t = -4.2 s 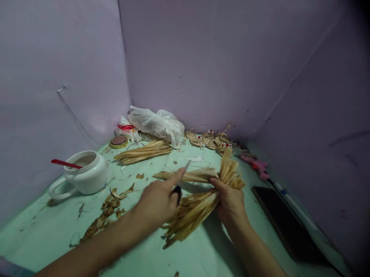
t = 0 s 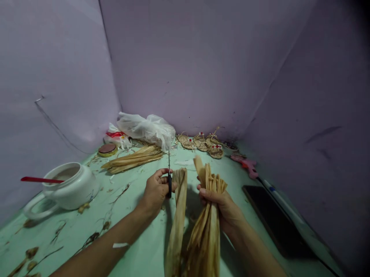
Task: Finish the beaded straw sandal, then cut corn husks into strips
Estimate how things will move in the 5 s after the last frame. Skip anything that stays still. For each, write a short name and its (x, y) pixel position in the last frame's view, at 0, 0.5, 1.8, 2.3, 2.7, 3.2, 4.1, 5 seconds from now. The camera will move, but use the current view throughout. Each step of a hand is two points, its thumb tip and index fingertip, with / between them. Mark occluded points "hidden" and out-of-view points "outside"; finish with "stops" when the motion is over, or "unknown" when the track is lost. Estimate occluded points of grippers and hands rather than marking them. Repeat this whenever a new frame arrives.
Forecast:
black-handled scissors: (169, 178) (177, 182) (164, 173) (164, 173) (170, 179) (174, 187) stops
bundle of dried corn husks: (209, 219) (203, 223) (208, 230) (217, 230) (204, 232) (223, 213) (224, 220) (225, 223)
long pale corn husk: (178, 219) (185, 222) (140, 181) stops
tan corn husk: hidden hidden (186, 213) (186, 217) (188, 200) (211, 175) (203, 182) (201, 190)
left hand: (181, 184)/(172, 172) (185, 192)/(178, 177) (174, 184)/(169, 171) (172, 186)/(171, 171) (179, 190)/(174, 173) (176, 195)/(182, 187) (173, 203)/(183, 190) (169, 205)/(183, 192)
right hand: (200, 190)/(199, 181) (191, 199)/(187, 187) (192, 202)/(186, 204) (197, 195)/(198, 192) (188, 203)/(186, 198) (217, 181)/(221, 175) (210, 188)/(210, 179) (206, 194)/(209, 190)

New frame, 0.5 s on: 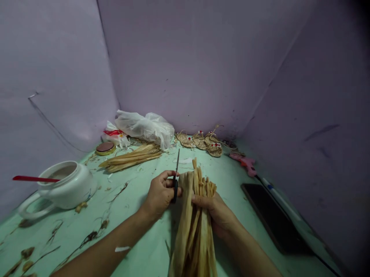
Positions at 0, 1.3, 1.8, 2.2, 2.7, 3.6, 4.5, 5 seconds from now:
black-handled scissors: (176, 181) (163, 172) (163, 172) (169, 178) (173, 186) (172, 188) stops
bundle of dried corn husks: (202, 222) (207, 228) (216, 228) (203, 231) (223, 211) (224, 218) (224, 222) (223, 224)
long pale corn husk: (184, 222) (138, 180) stops
tan corn husk: hidden (185, 212) (185, 216) (187, 199) (210, 174) (202, 180) (200, 189) (198, 190)
left hand: (184, 190)/(177, 176) (173, 183)/(168, 169) (171, 184)/(170, 169) (178, 189)/(173, 171) (175, 193)/(181, 186) (172, 202)/(182, 189) (168, 204)/(182, 191) (169, 204)/(183, 192)
right hand: (190, 198)/(186, 186) (191, 201)/(185, 203) (196, 194)/(197, 191) (188, 202)/(185, 197) (216, 180)/(220, 173) (209, 187)/(209, 178) (205, 192)/(208, 189) (202, 195)/(206, 192)

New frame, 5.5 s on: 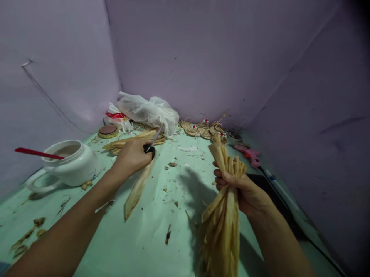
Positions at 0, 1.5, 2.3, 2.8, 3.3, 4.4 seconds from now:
black-handled scissors: (152, 145) (181, 168) (181, 181) (180, 179) (182, 182) (183, 184)
bundle of dried corn husks: (227, 208) (221, 200) (229, 207) (231, 206) (234, 209) (230, 211)
long pale corn husk: (139, 189) (222, 202) (244, 215) (264, 215) (275, 217) (265, 219)
left hand: (154, 154)/(154, 152) (192, 176)/(188, 172) (177, 193)/(188, 187) (177, 193)/(185, 185) (175, 194)/(190, 190) (179, 198)/(191, 192)
right hand: (222, 175)/(218, 167) (211, 174)/(209, 169) (217, 183)/(211, 172) (219, 177)/(214, 166) (219, 185)/(213, 171) (215, 185)/(209, 181)

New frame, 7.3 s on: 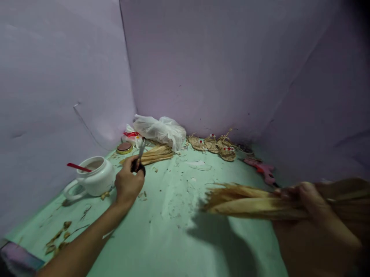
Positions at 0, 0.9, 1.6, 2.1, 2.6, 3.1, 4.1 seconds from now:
black-handled scissors: (139, 160) (159, 144) (187, 157) (187, 176) (179, 181) (182, 187) (175, 180)
bundle of dried corn husks: hidden (229, 209) (226, 211) (215, 211) (229, 206) (226, 211) (231, 214)
frayed golden corn husk: hidden hidden (197, 189) (200, 195) (212, 175) (207, 178) (210, 179)
left hand: (141, 165)/(137, 155) (155, 148)/(157, 143) (194, 164)/(189, 153) (197, 183)/(189, 173) (186, 185)/(183, 179) (184, 197)/(190, 189) (174, 190)/(181, 180)

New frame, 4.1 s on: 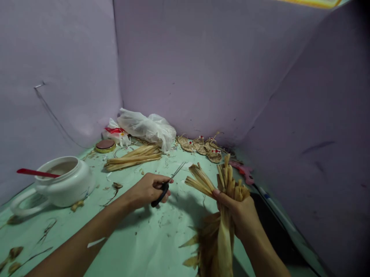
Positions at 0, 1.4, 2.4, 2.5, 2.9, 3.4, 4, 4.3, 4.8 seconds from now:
black-handled scissors: (166, 185) (168, 193) (167, 197) (168, 196) (169, 198) (170, 198) (157, 176) (162, 177) (172, 189)
bundle of dried corn husks: (224, 219) (223, 222) (222, 226) (222, 226) (223, 228) (222, 230) (222, 229) (216, 229) (199, 234)
frayed golden corn husk: (203, 183) (196, 195) (194, 200) (192, 202) (194, 202) (192, 205) (196, 189) (192, 188) (183, 204)
left hand: (167, 197)/(173, 184) (167, 209)/(173, 199) (163, 214)/(176, 203) (164, 216)/(175, 205) (166, 216)/(178, 205) (165, 216)/(179, 208) (165, 179)/(161, 169) (169, 184)/(164, 173) (183, 200)/(176, 183)
right hand: (214, 190)/(219, 195) (206, 198)/(212, 199) (203, 201)/(211, 203) (202, 203)/(211, 204) (204, 203)/(211, 204) (203, 206)/(208, 202) (208, 196)/(212, 198) (201, 201)/(206, 201) (188, 209)/(184, 200)

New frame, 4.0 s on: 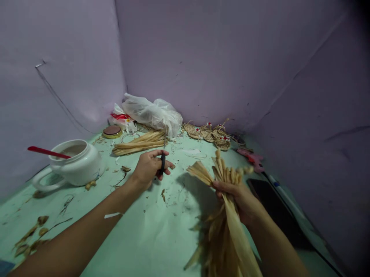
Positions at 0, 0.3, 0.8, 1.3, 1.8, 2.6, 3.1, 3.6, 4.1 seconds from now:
black-handled scissors: (163, 160) (168, 161) (178, 172) (192, 177) (135, 137) (171, 152) (182, 175) (172, 153) (184, 174)
bundle of dried corn husks: (228, 212) (222, 211) (205, 214) (202, 215) (239, 202) (226, 208) (221, 212) (231, 206) (223, 207)
frayed golden corn husk: (202, 174) (198, 173) (189, 187) hidden hidden hidden hidden hidden hidden
wide yellow corn husk: hidden hidden hidden hidden hidden (199, 195) (201, 204) (212, 198) (195, 199)
left hand: (171, 163)/(167, 154) (175, 168)/(170, 158) (189, 183)/(182, 168) (191, 194)/(193, 180) (130, 144)/(131, 139) (176, 160)/(175, 149) (178, 176)/(185, 167) (178, 163)/(174, 152) (197, 183)/(185, 170)
right hand: (215, 181)/(219, 183) (208, 184)/(212, 185) (194, 192)/(190, 183) (194, 194)/(187, 185) (234, 179)/(230, 174) (212, 178)/(211, 185) (205, 192)/(200, 184) (217, 182)/(219, 175) (208, 187)/(207, 179)

